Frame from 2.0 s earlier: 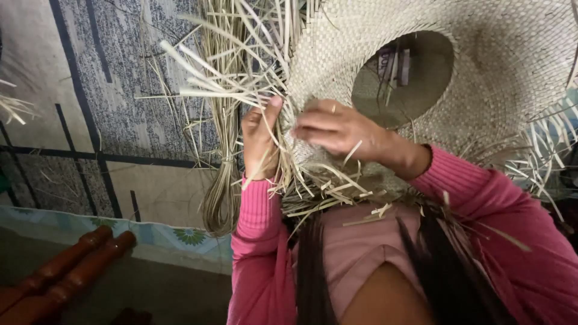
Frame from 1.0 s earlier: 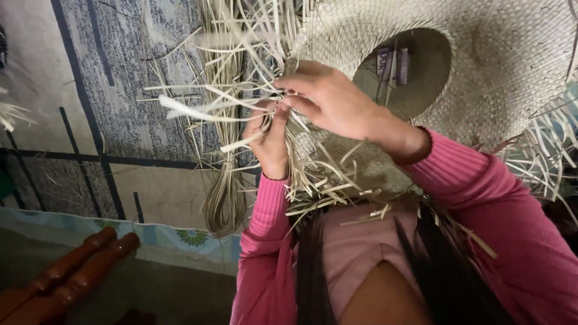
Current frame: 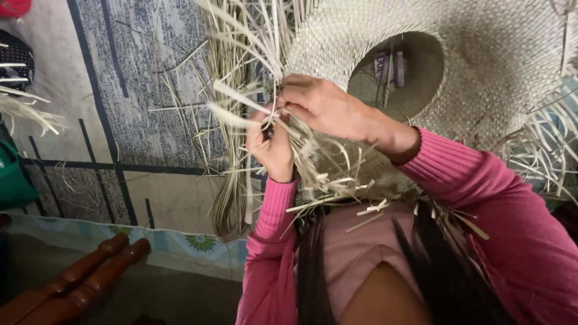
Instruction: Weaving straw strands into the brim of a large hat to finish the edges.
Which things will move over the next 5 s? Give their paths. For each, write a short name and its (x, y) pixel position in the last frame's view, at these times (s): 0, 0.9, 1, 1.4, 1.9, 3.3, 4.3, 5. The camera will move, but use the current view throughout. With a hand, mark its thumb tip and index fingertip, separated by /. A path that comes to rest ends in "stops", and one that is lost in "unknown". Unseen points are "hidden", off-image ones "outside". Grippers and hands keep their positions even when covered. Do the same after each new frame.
large woven straw hat: (397, 79) (396, 82) (395, 80) (390, 80) (385, 86) (393, 76) stops
left hand: (285, 110)/(274, 106) (266, 128)/(261, 124) (264, 123)/(266, 123) (266, 120)/(269, 121) (268, 121)/(274, 122) (272, 112)/(271, 100) (272, 104)/(268, 84) (277, 106)/(277, 98)
right hand: (288, 109)/(290, 113) (255, 175)/(238, 182) (268, 186)/(237, 190) (328, 226)/(305, 234) (296, 122)/(274, 112) (271, 106)/(273, 101) (270, 100)/(286, 99) (270, 94)/(270, 92)

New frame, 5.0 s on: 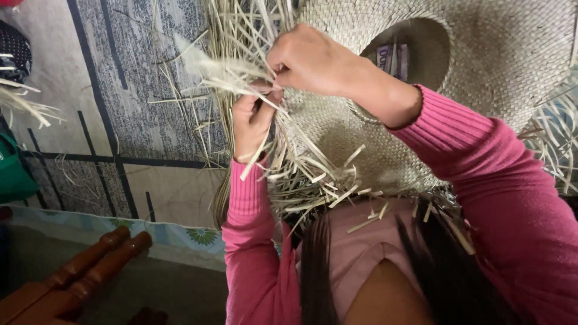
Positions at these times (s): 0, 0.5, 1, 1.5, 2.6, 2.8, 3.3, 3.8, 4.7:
left hand: (278, 96)/(279, 87) (282, 92)/(284, 92) (274, 90)/(281, 92) (288, 87)/(277, 82) (269, 93)/(265, 99) (284, 114)/(272, 102) (259, 111)/(262, 109) (270, 108)/(277, 104) (272, 104)/(275, 111)
right hand: (271, 84)/(271, 82) (261, 70)/(270, 78) (289, 99)/(290, 110) (303, 96)/(303, 96) (265, 227)/(245, 225) (284, 241)/(239, 240) (355, 52)/(352, 52) (291, 106)/(278, 96) (278, 111)/(285, 108)

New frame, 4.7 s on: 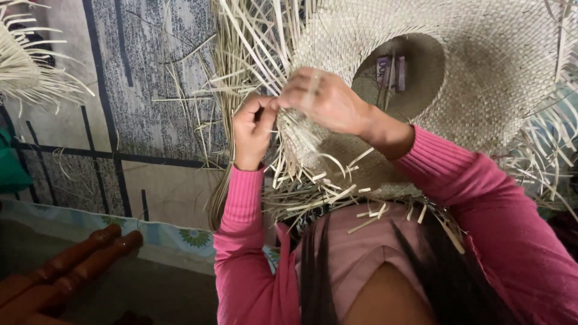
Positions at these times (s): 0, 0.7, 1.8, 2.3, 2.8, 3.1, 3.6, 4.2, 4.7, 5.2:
large woven straw hat: (398, 80) (401, 76) (402, 73) (405, 75) (403, 73) (403, 76) (405, 74) (402, 70) (397, 66) (405, 67)
left hand: (275, 100)/(278, 107) (273, 96)/(279, 102) (282, 88)/(284, 95) (288, 89)/(290, 78) (289, 90)/(290, 82) (286, 87)/(290, 86) (284, 92)/(283, 76) (286, 91)/(288, 92) (292, 92)/(288, 88) (292, 85)/(286, 90)
right hand: (281, 106)/(288, 104) (287, 102)/(289, 108) (295, 97)/(291, 99) (286, 79)/(291, 78) (302, 57)/(289, 71) (283, 45)/(285, 49) (295, 89)/(296, 92) (303, 126)/(304, 136) (304, 139)/(299, 137) (303, 189)/(284, 176)

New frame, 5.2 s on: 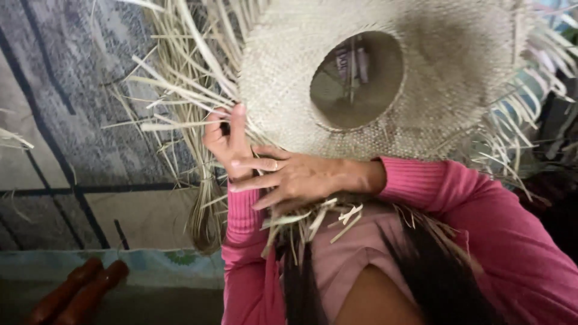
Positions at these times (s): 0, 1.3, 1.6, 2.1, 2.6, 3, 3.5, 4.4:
large woven straw hat: (359, 79) (353, 104) (351, 106) (345, 105) (346, 103) (346, 104) (351, 105) (360, 110)
tied bundle of straw strands: (195, 140) (195, 140) (195, 140) (188, 158) (198, 174) stops
left hand: (243, 108)/(238, 115) (322, 207)/(279, 196) (181, 216)/(180, 209) (209, 151)/(195, 146) (162, 217)/(147, 216) (168, 204)/(161, 205) (152, 212)/(154, 213) (255, 233)/(258, 229)
right hand: (272, 224)/(250, 213) (286, 193)/(267, 202) (284, 224)/(277, 219) (274, 215)/(265, 212) (280, 210)/(268, 211) (278, 211)/(269, 209) (278, 211)/(267, 210) (254, 229)/(249, 221)

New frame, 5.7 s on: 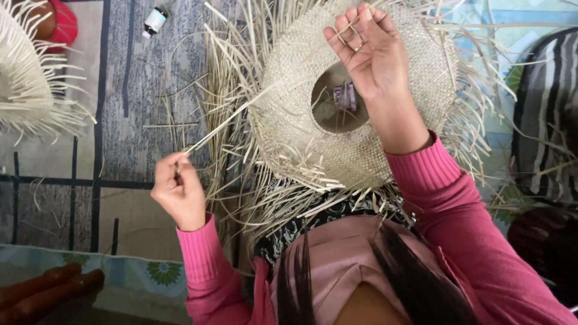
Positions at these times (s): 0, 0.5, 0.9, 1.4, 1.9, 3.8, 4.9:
large woven straw hat: (350, 95) (350, 95) (350, 95) (351, 97) (333, 75) (333, 75) (343, 74)
tied bundle of straw strands: (221, 149) (221, 149) (221, 149) (191, 144) (206, 141) stops
single straw strand: hidden hidden hidden hidden hidden outside (260, 95)
left hand: (181, 159)/(186, 157) (151, 163)/(158, 158) (185, 162)/(183, 164) (205, 158)/(188, 148) (219, 71)/(221, 62) (13, 176)/(11, 142) (268, 118)/(278, 103)
right hand: (364, 15)/(364, 15) (354, 24)/(359, 20) (317, 81)/(309, 78) (290, 195)/(272, 188) (329, 180)/(283, 158) outside (261, 89)/(259, 91)

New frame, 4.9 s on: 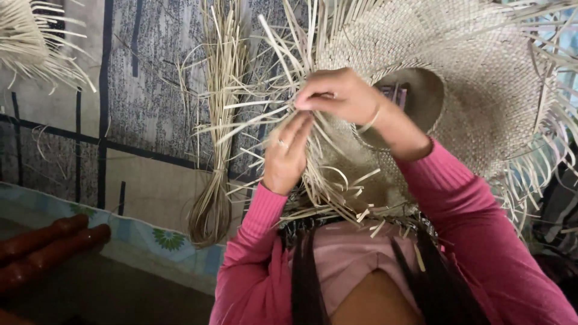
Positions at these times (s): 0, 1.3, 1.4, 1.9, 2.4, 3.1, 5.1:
large woven straw hat: (402, 107) (388, 108) (390, 109) (403, 106) (402, 104) (406, 94) (406, 96)
single straw strand: (296, 108) (244, 118) (252, 113) (291, 94) (316, 74) hidden hidden
left hand: (298, 131)/(314, 118) (170, 119)/(177, 102) (186, 88)/(189, 77) (283, 97)/(281, 110) (284, 99)/(290, 105) (289, 90)/(289, 96) (294, 91)/(292, 102)
right hand: (300, 107)/(297, 110) (293, 88)/(295, 92) (293, 90)/(295, 94) (302, 88)/(304, 93) (356, 43)/(343, 61) (308, 85)/(311, 89) (517, 22)/(546, 3)

